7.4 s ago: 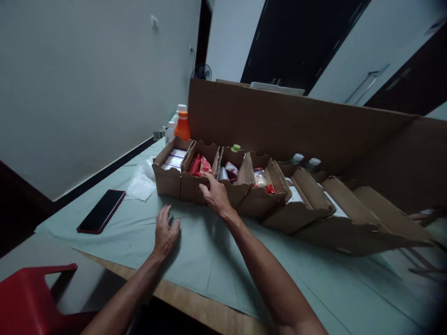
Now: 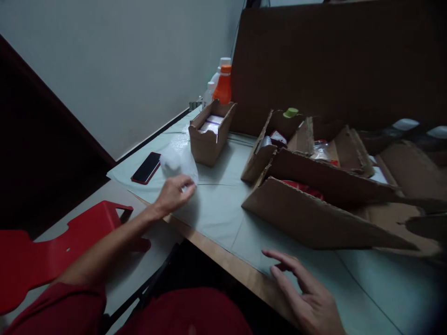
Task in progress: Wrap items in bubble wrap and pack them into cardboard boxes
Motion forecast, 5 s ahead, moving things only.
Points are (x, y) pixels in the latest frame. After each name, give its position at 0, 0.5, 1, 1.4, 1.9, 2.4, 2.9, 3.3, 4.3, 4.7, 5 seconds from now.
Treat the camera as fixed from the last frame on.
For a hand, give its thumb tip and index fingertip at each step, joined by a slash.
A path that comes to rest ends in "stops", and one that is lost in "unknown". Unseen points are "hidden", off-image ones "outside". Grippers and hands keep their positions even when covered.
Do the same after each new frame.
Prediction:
short bubble wrap sheet: (186, 167) (253, 241) (287, 266) (267, 252) (271, 256) (221, 236) (222, 221) (222, 213) (219, 227) (215, 220) (214, 236)
left hand: (193, 186)/(193, 188) (247, 250)/(250, 244) (259, 261)/(270, 259) (249, 244)/(257, 245) (238, 228)/(238, 221) (221, 197)/(224, 182) (213, 253)/(223, 235) (210, 222)/(217, 207) (210, 239)/(216, 225) (206, 219)/(205, 211) (215, 238)/(208, 216)
right hand: (273, 267)/(265, 254) (280, 256)/(274, 239) (332, 275)/(329, 260) (288, 279)/(278, 262) (321, 266)/(315, 257) (245, 276)/(231, 261) (238, 253)/(229, 247) (236, 247)/(227, 234) (232, 241)/(225, 235) (225, 232)/(219, 226) (232, 244)/(224, 236)

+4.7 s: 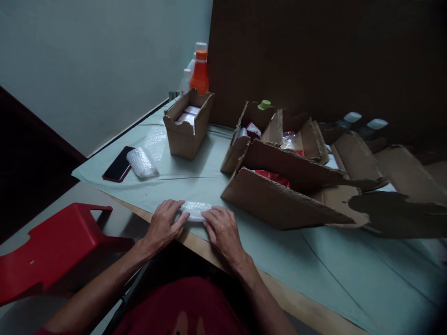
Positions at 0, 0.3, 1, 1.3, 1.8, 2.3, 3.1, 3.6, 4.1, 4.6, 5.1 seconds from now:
cardboard box with red snack packets: (286, 189) (286, 189) (286, 189) (279, 192) (280, 193) (288, 194) (285, 205) (217, 187) (224, 177) (212, 162) (222, 133)
short bubble wrap sheet: (196, 211) (194, 227) (370, 189) (359, 193) (341, 199) (325, 204) (325, 204) (325, 204) (325, 204) (325, 204) hidden
left hand: (185, 212)/(185, 203) (193, 229)/(188, 208) (226, 194)/(222, 176) (230, 202)/(232, 186) (230, 202)/(233, 190) (244, 197)/(232, 169) (233, 213)/(221, 184) (184, 188)/(177, 171) (204, 194)/(198, 171) (198, 185)/(197, 176) (201, 156)/(198, 159)
right hand: (205, 222)/(199, 216) (211, 233)/(203, 226) (383, 196)/(375, 185) (311, 192)/(309, 195) (308, 193)/(300, 195) (317, 229)/(316, 219) (298, 238)/(295, 238) (255, 231)/(257, 209) (237, 218)/(236, 202) (230, 211)/(225, 196) (229, 211)/(223, 202)

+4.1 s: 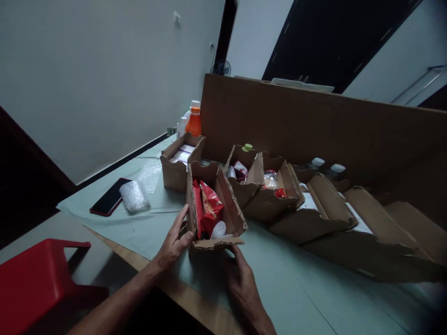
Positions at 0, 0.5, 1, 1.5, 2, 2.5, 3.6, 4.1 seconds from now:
cardboard box with red snack packets: (212, 214) (202, 197) (211, 171) stops
cardboard box with white cartons: (182, 160) (182, 160) (182, 160) (182, 160) (177, 166) (188, 217) (260, 233) (260, 233)
long bubble wrap sheet: (134, 196) (134, 196) (134, 196) (134, 196) (134, 196) (134, 196) (134, 196) (141, 203)
left hand: (191, 232)/(188, 206) (186, 221)/(186, 211) (191, 190)/(188, 193) (163, 172)/(164, 155) (166, 176)/(168, 179) (247, 249)/(258, 249) (161, 217)/(157, 202) (133, 201)/(138, 195)
right hand: (226, 259)/(224, 239) (219, 250)/(214, 232) (218, 250)/(212, 239) (217, 249)/(210, 243) (217, 248)/(210, 244) (227, 246)/(221, 241) (265, 272)/(267, 258) (278, 281)/(277, 269)

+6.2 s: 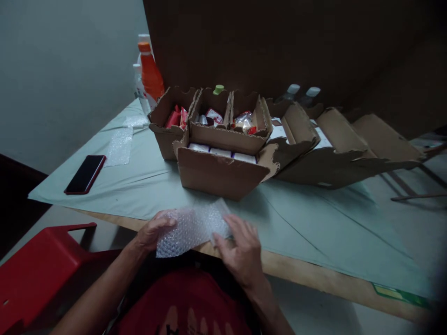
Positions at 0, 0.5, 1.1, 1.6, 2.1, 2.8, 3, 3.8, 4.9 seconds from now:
long bubble wrap sheet: (193, 228) (208, 215) (210, 218) (214, 215) (207, 215) (176, 205) (176, 205) (181, 205) (234, 119)
left hand: (175, 220)/(184, 217) (163, 203)/(162, 204) (183, 219)/(189, 208) (178, 219)/(183, 209) (209, 237)/(211, 217) (165, 202)/(167, 187) (162, 202)/(163, 187) (171, 208)/(176, 203) (195, 127)/(195, 130)
right hand: (217, 228)/(221, 214) (268, 225)/(264, 226) (206, 221)/(199, 212) (266, 228)/(270, 223) (243, 221)/(248, 216) (199, 209)/(195, 202) (198, 210)/(195, 205) (202, 209)/(198, 205) (266, 139)/(267, 136)

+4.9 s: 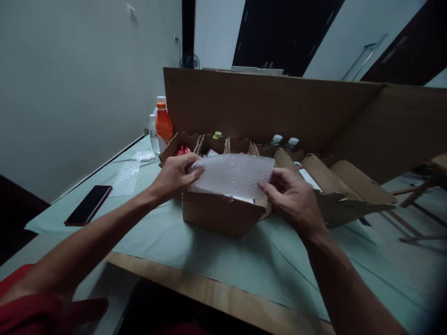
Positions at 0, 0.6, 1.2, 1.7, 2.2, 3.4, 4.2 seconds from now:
cardboard box with white cartons: (222, 207) (222, 207) (222, 207) (197, 226) (217, 219) (141, 172) (161, 157)
long bubble wrap sheet: (232, 177) (231, 186) (199, 216) stops
left hand: (199, 172)/(199, 173) (204, 181)/(202, 178) (180, 197)/(178, 187) (167, 233)/(159, 218) (182, 231)/(171, 208) (149, 195)/(115, 183) (141, 189)/(137, 183)
right hand: (258, 185)/(259, 181) (255, 188)/(256, 186) (272, 217)/(272, 206) (227, 243)/(237, 217) (241, 238)/(245, 221) (162, 206)/(157, 199) (163, 202)/(158, 202)

